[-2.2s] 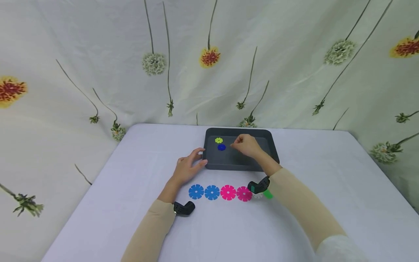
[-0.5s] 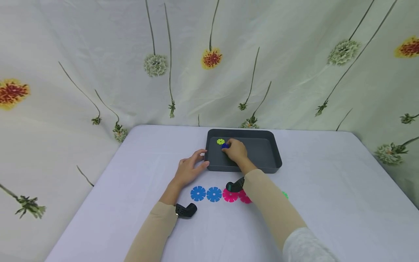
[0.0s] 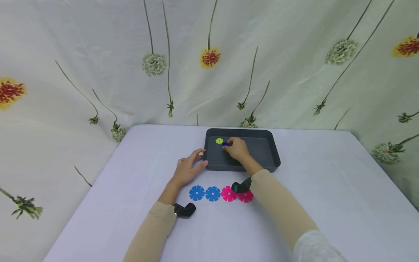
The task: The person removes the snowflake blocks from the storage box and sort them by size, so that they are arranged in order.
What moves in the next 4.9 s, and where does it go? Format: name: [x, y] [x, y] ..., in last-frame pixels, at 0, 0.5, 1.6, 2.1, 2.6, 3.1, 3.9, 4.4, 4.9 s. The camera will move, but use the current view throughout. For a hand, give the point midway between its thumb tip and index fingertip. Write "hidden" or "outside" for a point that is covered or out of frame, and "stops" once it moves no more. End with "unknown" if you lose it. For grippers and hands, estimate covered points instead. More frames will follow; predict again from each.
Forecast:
small dark blue snowflake block: [225, 145] [227, 142] [244, 160] [259, 169] [278, 178] [292, 186] [293, 197] stops
right hand: [217, 147] [218, 145] [236, 165] [249, 171] [269, 180] [282, 186] [284, 192] stops

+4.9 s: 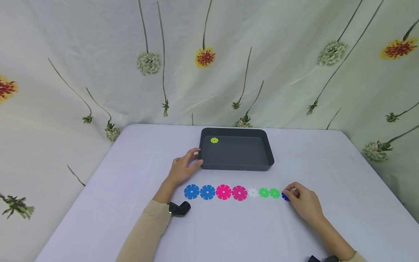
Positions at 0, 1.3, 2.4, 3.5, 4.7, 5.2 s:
right hand: [276, 190] [254, 170] [221, 144] [206, 139] [208, 142] [209, 142]

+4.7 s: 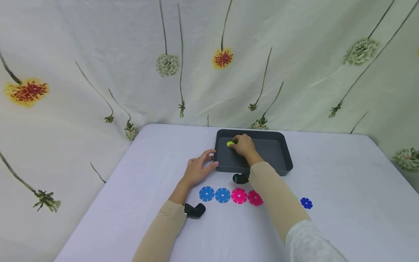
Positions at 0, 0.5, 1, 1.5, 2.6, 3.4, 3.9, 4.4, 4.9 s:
small yellow snowflake block: [230, 144] [230, 142] [231, 141] [239, 146] [263, 160] [293, 172] [311, 186] [317, 197] [320, 202]
right hand: [223, 143] [225, 143] [226, 142] [234, 147] [256, 161] [286, 173] [303, 184] [309, 195] [311, 198]

